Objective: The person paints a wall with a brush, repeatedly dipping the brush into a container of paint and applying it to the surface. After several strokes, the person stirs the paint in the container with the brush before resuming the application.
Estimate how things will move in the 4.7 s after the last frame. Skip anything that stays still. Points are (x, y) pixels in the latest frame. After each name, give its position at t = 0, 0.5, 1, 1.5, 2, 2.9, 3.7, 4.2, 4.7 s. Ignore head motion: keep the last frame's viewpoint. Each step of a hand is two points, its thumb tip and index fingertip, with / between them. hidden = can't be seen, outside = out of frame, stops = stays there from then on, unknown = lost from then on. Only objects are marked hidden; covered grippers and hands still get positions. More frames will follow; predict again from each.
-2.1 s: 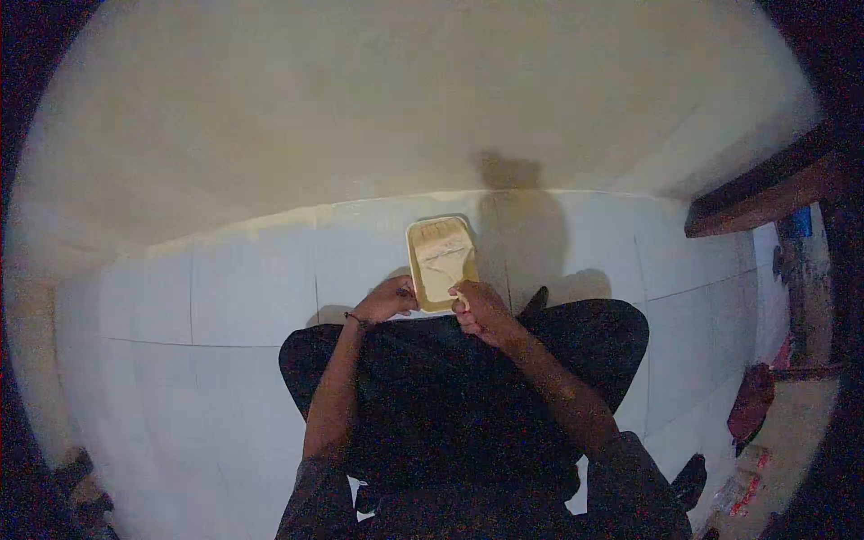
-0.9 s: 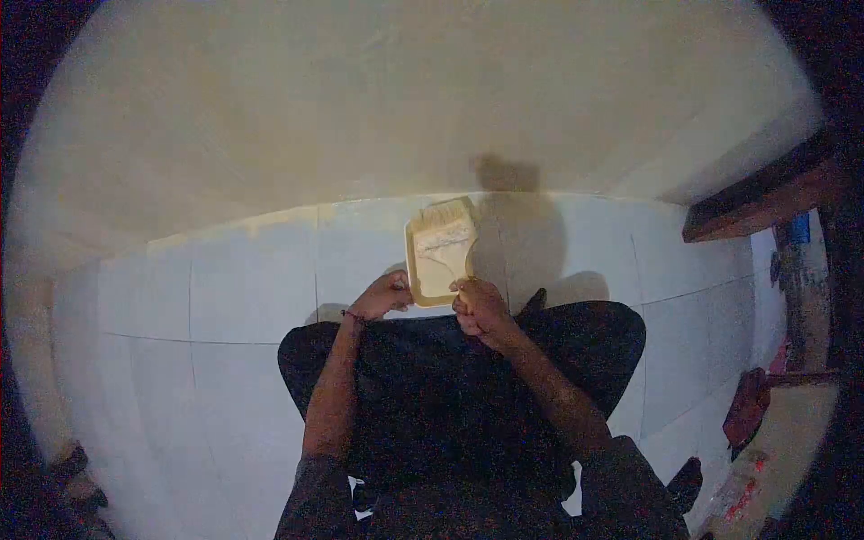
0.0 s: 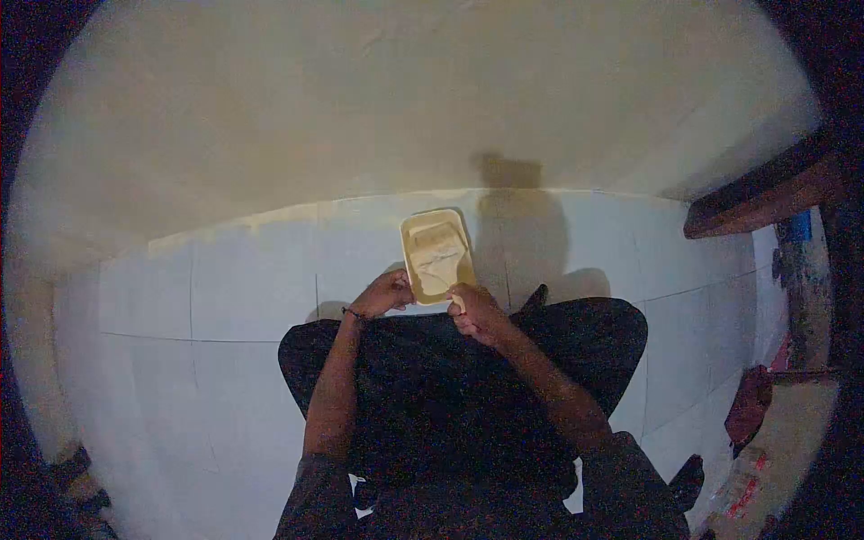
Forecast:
wide paint brush: (440, 261) (439, 253) (435, 252) (434, 255) (437, 251) (436, 259) (433, 260) (457, 214) (498, 145)
right hand: (454, 286)/(448, 295) (450, 278)/(445, 287) (450, 280)/(443, 287) (450, 284)/(443, 289) (451, 283)/(445, 290) (451, 289)/(446, 297) (451, 290)/(445, 299) (468, 242)/(460, 250) (508, 175)/(497, 185)

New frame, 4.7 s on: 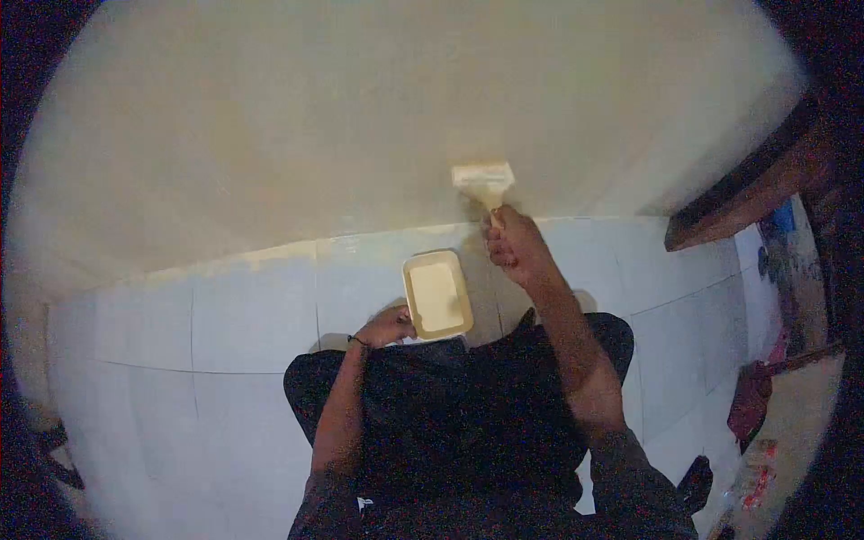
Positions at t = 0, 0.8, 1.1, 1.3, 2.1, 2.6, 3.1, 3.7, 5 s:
wide paint brush: (486, 184) (517, 88) (530, 47) (485, 165) (468, 236) (470, 220) (515, 110) hidden (487, 233)
right hand: (497, 210)/(488, 221) outside (544, 113)/(522, 115) (494, 217)/(482, 220) (476, 249)/(472, 259) (475, 232)/(472, 240) (541, 143)/(523, 153) outside (492, 252)/(490, 261)

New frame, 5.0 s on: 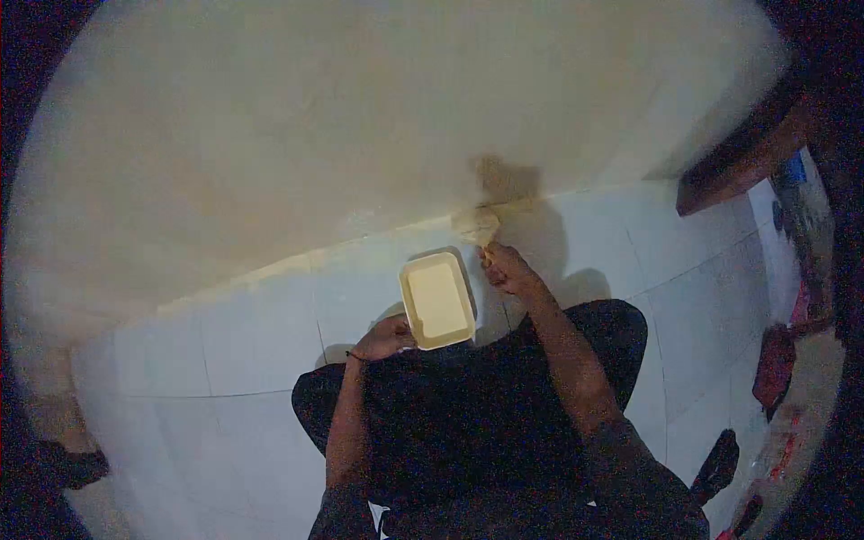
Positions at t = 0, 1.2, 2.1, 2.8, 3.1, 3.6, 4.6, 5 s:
wide paint brush: (478, 228) outside (503, 196) (491, 237) (496, 221) outside (558, 106) (528, 189)

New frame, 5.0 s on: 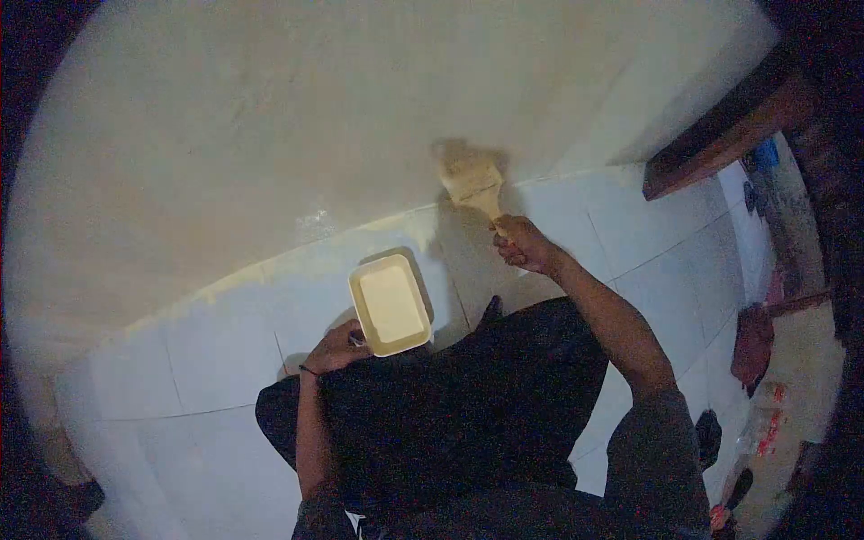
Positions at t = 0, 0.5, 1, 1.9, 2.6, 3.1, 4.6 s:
wide paint brush: (477, 190) (470, 215) (478, 149) (391, 49) (399, 225) (325, 129) (347, 250)
right hand: (501, 222)/(493, 228) (482, 232)/(479, 240) (507, 183)/(495, 198) (418, 135)/(402, 135) (405, 242)/(407, 248) (382, 153)/(358, 174) (351, 263)/(349, 273)

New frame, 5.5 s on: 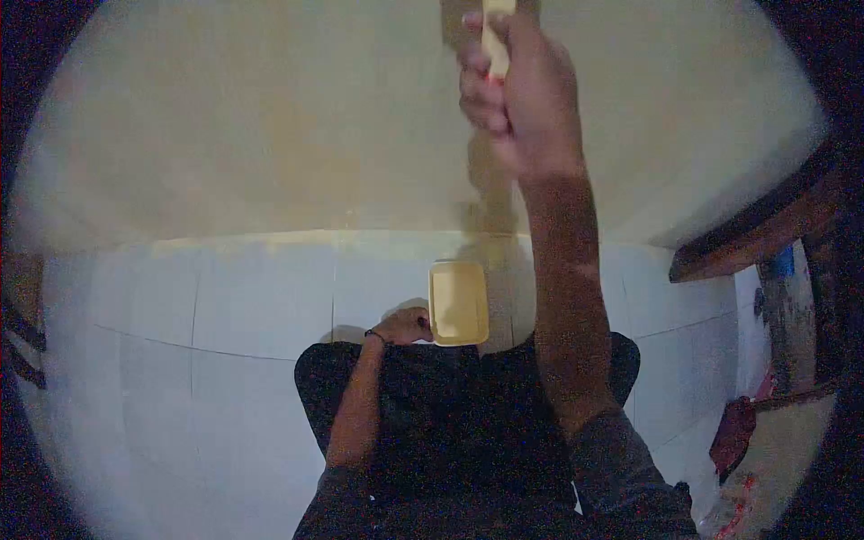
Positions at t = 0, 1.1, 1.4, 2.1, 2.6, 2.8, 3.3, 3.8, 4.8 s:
wide paint brush: (497, 20) (417, 240) (470, 214) (624, 61) (523, 204) (514, 246) (542, 218) (725, 129) (609, 253)
right hand: (498, 23)/(467, 32) (413, 259)/(407, 267) (479, 231)/(466, 241) (640, 45)/(609, 46) (533, 237)/(518, 246) (516, 256)/(503, 267) (545, 234)/(535, 249) (740, 113)/(718, 111) (617, 268)/(609, 276)

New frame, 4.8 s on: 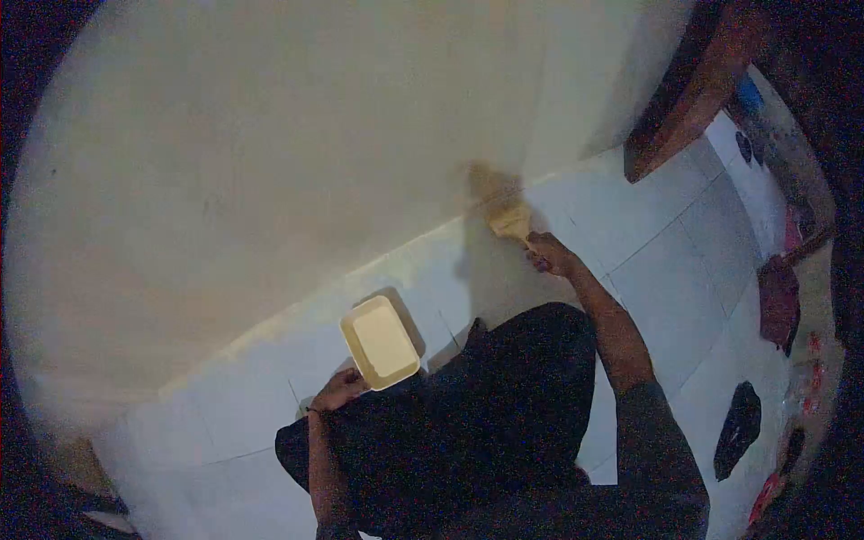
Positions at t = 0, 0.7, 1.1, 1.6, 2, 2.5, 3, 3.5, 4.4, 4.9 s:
wide paint brush: (512, 221) (552, 98) (553, 63) (551, 15) (512, 193) (396, 297) (381, 354) (377, 361) (380, 347) (396, 335)
rectangular paint container: (381, 343) hidden hidden (381, 342) (379, 344) (376, 343) (378, 341) (388, 359) (384, 353) (390, 351)
right hand: (528, 233)/(524, 244) (590, 112)/(583, 128) unknown

